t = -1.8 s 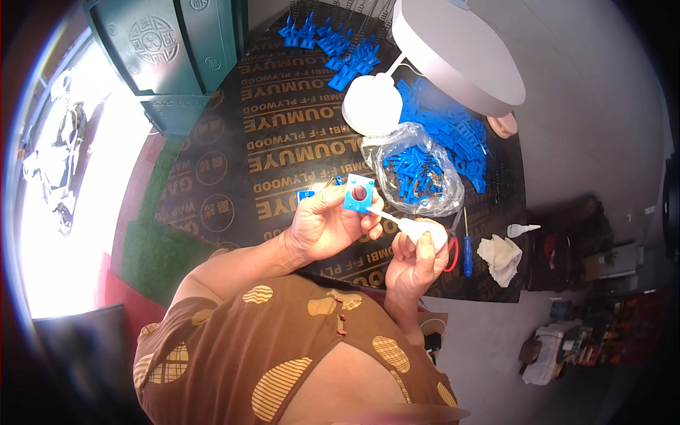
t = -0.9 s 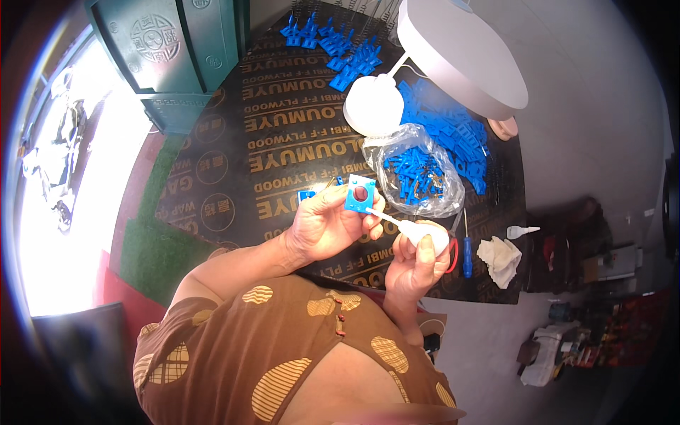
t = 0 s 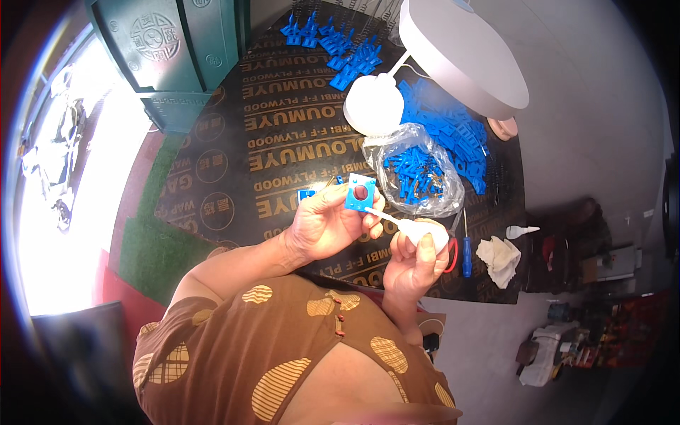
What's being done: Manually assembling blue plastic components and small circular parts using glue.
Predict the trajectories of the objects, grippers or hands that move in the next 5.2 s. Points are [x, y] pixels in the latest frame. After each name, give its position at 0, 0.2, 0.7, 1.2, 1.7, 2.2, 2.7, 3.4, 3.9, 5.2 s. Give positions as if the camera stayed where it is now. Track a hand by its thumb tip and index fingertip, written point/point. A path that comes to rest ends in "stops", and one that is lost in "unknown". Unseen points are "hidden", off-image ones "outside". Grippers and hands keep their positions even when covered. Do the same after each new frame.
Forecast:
blue plastic plate with round hole: [360, 192] [360, 191] [362, 191] [359, 192] [356, 191] [347, 184] [314, 169] [239, 158] [227, 162] [353, 193]
white glue bottle with long nozzle: [422, 232] [416, 231] [411, 231] [425, 229] [445, 241] [459, 246] [487, 212] stops
blue slotted plastic housing: [307, 194] [307, 194] [307, 194] [307, 194] [307, 194] [307, 194] [307, 194] [307, 194] [307, 202] [364, 207]
left hand: [338, 183]/[364, 194] [337, 185]/[364, 193] [341, 184]/[367, 193] [337, 183]/[368, 194] [338, 185]/[365, 194] [328, 176]/[352, 190] [296, 163]/[330, 169] [218, 159]/[256, 148] [205, 164]/[238, 157] [345, 208]/[353, 181]
right hand: [429, 237]/[421, 224] [421, 236]/[414, 224] [413, 234]/[410, 223] [436, 242]/[425, 221] [464, 246]/[444, 228] [458, 252]/[454, 237] [481, 213]/[485, 213] [486, 234]/[490, 231] [308, 196]/[331, 195] [364, 210]/[349, 185]

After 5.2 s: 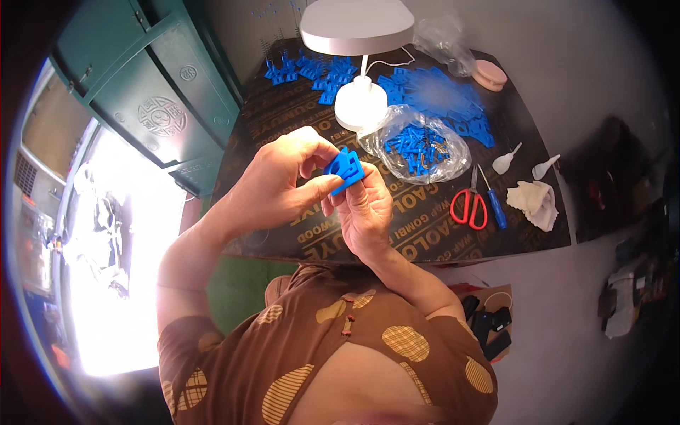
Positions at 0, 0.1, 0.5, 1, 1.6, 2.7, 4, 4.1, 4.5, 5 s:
blue plastic plate with round hole: [340, 169] [347, 170] [362, 177] [368, 180] [368, 182] [372, 184] [380, 172] [382, 168] [384, 156] [374, 146]
blue slotted plastic housing: [350, 175] [359, 175] [380, 180] [385, 182] [380, 184] [383, 184] [380, 173] [381, 169] [376, 156] [363, 145]
left hand: [337, 183]/[338, 160] [342, 186]/[344, 161] [355, 198]/[363, 165] [358, 201]/[367, 168] [358, 203]/[365, 169] [365, 206]/[369, 174] [340, 136]/[346, 139] [344, 139]/[351, 145] [344, 148]/[352, 156] [333, 149]/[346, 162]
right hand: [357, 181]/[342, 168] [365, 184]/[349, 168] [378, 193]/[361, 174] [383, 196]/[364, 175] [381, 197]/[366, 176] [386, 199]/[371, 177] [394, 180]/[372, 172] [397, 178]/[374, 171] [399, 161]/[378, 164] [380, 151]/[360, 151]

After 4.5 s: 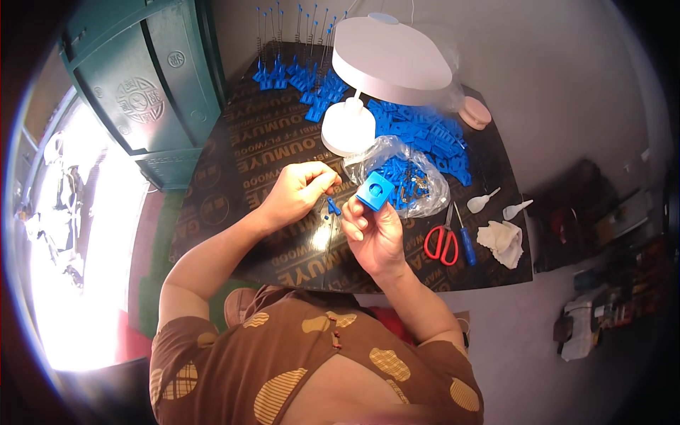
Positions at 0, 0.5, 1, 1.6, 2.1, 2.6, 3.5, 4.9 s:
blue plastic plate with round hole: [375, 190] [365, 178] [363, 181] [355, 181] [344, 184] [340, 183] [339, 189] [336, 196]
blue slotted plastic housing: [374, 194] [364, 182] [362, 185] [353, 185] [343, 188] [340, 186] [339, 191] [336, 197]
left hand: [332, 174]/[338, 183] [321, 174]/[332, 188] [309, 168]/[321, 189] [339, 217]/[327, 185] [339, 209]/[326, 184] [339, 205]/[325, 183] [329, 200]/[327, 178] [323, 187]/[329, 186]
right hand: [389, 198]/[368, 197] [371, 184]/[350, 181] [371, 186]/[352, 184] [364, 188]/[346, 182] [354, 191]/[337, 181] [349, 193]/[334, 180] [371, 185]/[339, 181] [359, 187]/[339, 188]

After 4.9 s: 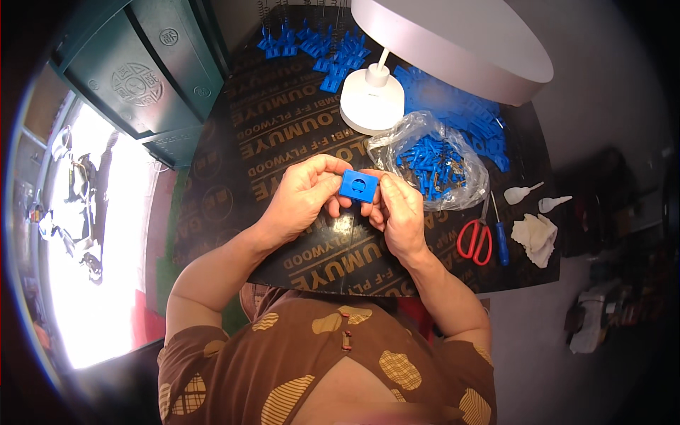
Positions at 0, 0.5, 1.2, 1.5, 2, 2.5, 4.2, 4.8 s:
right hand: [387, 176]/[362, 176] [373, 183]/[357, 181] stops

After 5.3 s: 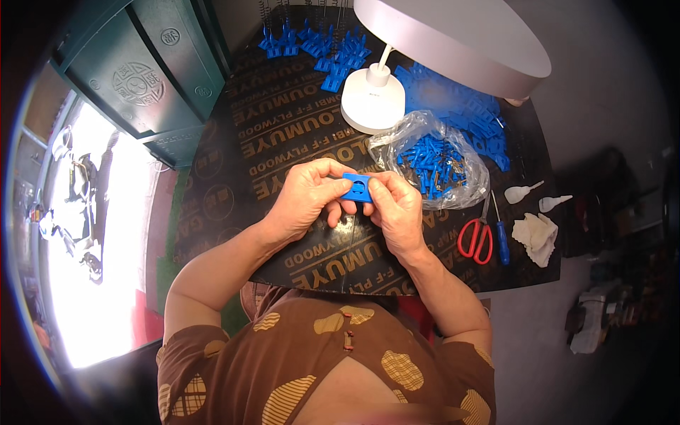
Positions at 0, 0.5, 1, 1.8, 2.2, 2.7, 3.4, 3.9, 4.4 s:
left hand: [349, 181]/[355, 181] [350, 184]/[355, 184] [350, 185]/[355, 184] [348, 180]/[355, 170] [347, 178]/[354, 173] [350, 182]/[356, 177] [324, 148]/[356, 171] [322, 145]/[355, 170] [333, 152]/[357, 169]
right hand: [372, 181]/[362, 184] [369, 182]/[362, 188] [369, 182]/[362, 187] [388, 177]/[366, 178] [388, 175]/[366, 177] [372, 180]/[364, 187] [391, 172]/[363, 176] [396, 167]/[363, 173] [377, 178]/[365, 171]

